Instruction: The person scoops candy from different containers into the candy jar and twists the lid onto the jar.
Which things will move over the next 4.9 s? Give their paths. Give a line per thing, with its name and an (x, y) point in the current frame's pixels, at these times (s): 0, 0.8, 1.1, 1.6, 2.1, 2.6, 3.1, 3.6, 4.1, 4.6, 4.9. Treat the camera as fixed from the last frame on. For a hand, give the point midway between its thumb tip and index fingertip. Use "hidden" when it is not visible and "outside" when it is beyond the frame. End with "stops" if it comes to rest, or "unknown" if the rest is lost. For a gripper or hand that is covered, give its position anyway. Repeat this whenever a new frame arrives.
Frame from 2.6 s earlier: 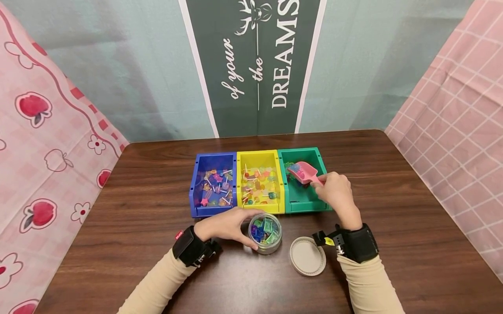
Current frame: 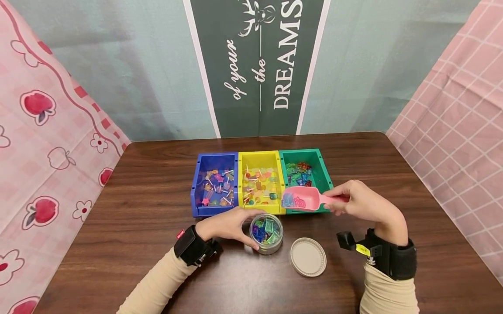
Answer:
pink plastic scoop: (310, 200) (296, 216) (296, 217) (295, 215) (295, 216) (305, 210) (318, 197) (320, 193) (317, 193) (315, 190) (313, 187)
scoopful of light blue and pink candies: (292, 201) (282, 223) (282, 224) (271, 229) hidden hidden hidden hidden hidden hidden hidden
right hand: (330, 208) (315, 224) (314, 222) (311, 217) (313, 217) (322, 212) (334, 197) (336, 191) (332, 195) stops

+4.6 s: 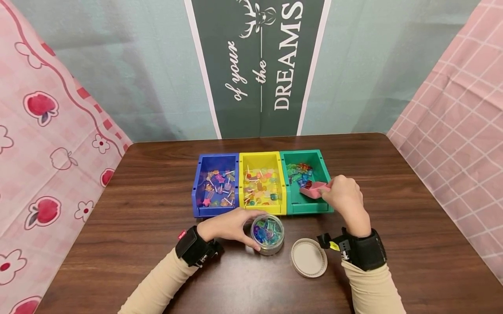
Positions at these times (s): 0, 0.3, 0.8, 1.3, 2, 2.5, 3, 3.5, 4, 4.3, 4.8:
pink plastic scoop: (316, 190) (313, 187) (312, 185) (309, 183) (308, 181) (309, 179) (311, 175) (311, 174) (312, 173) stops
scoopful of purple, blue and red candies: hidden hidden (306, 180) (304, 178) (304, 176) (305, 173) stops
right hand: (332, 196) (330, 196) (326, 196) (322, 197) (320, 196) (321, 194) (323, 186) (326, 183) (328, 182) (328, 184) (332, 185)

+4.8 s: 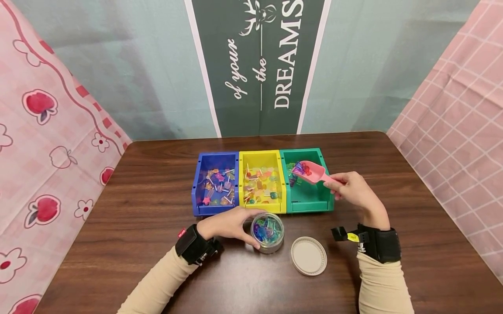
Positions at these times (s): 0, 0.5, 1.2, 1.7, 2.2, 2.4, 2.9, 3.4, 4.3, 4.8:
pink plastic scoop: (315, 174) (317, 178) (317, 187) (313, 196) (303, 211) (299, 214) (292, 214) (293, 214) (296, 212) (310, 205)
scoopful of purple, blue and red candies: (302, 169) (302, 174) (300, 185) (296, 195) (284, 215) (282, 219) (277, 221) (262, 228) stops
right hand: (332, 184) (335, 188) (338, 198) (335, 208) (324, 219) (320, 222) (310, 220) (310, 218) (314, 215) (328, 209)

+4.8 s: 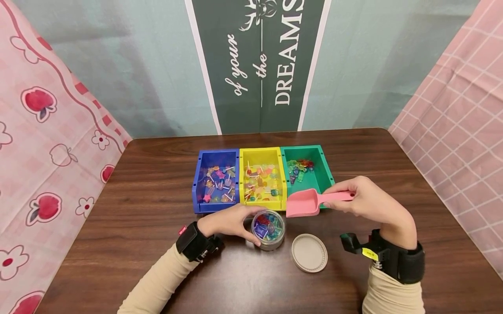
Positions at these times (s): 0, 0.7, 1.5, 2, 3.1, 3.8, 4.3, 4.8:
pink plastic scoop: (310, 202) (321, 190) (311, 184) (308, 183) (302, 179) (303, 172) (305, 169) (307, 166)
translucent pink square candy: hidden hidden hidden hidden (291, 172) (291, 166) (293, 162) (293, 159)
right hand: (329, 207) (342, 192) (327, 184) (323, 184) (319, 193) (316, 187) (318, 182) (321, 177)

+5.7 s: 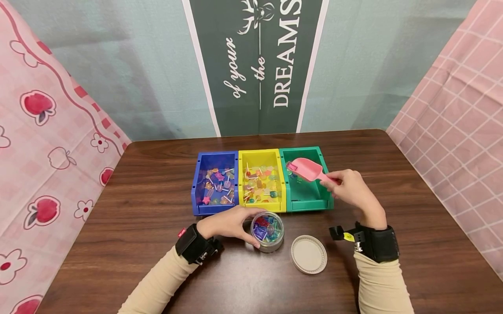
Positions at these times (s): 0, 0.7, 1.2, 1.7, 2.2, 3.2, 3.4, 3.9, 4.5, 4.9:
pink plastic scoop: (310, 172) (303, 193) (297, 209) (297, 216) (299, 212) (297, 214) (294, 215) (302, 204) (320, 185) (319, 187)
translucent pink square candy: (292, 167) (280, 195) (275, 216) (276, 224) (273, 232) stops
right hand: (329, 183) (325, 203) (320, 218) (316, 217) (319, 215) (317, 216) (312, 217) (321, 207) (338, 194) (338, 197)

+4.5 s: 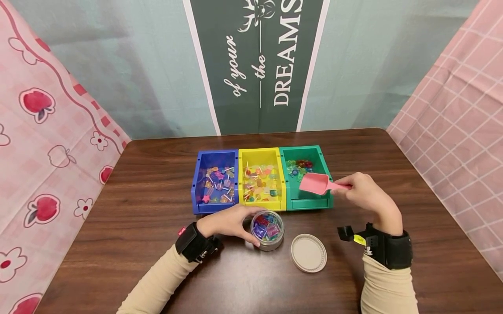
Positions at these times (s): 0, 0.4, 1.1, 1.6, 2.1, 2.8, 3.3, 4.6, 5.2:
pink plastic scoop: (321, 184) (319, 186) (317, 190) stops
round beige jar lid: (309, 253) (309, 253) (309, 253) (309, 253) (309, 253) (309, 253) (309, 253) (301, 248) (296, 228)
right hand: (339, 194) (338, 197) (336, 206) (338, 214) (343, 211) (332, 233) (317, 255) (307, 257) (298, 231)

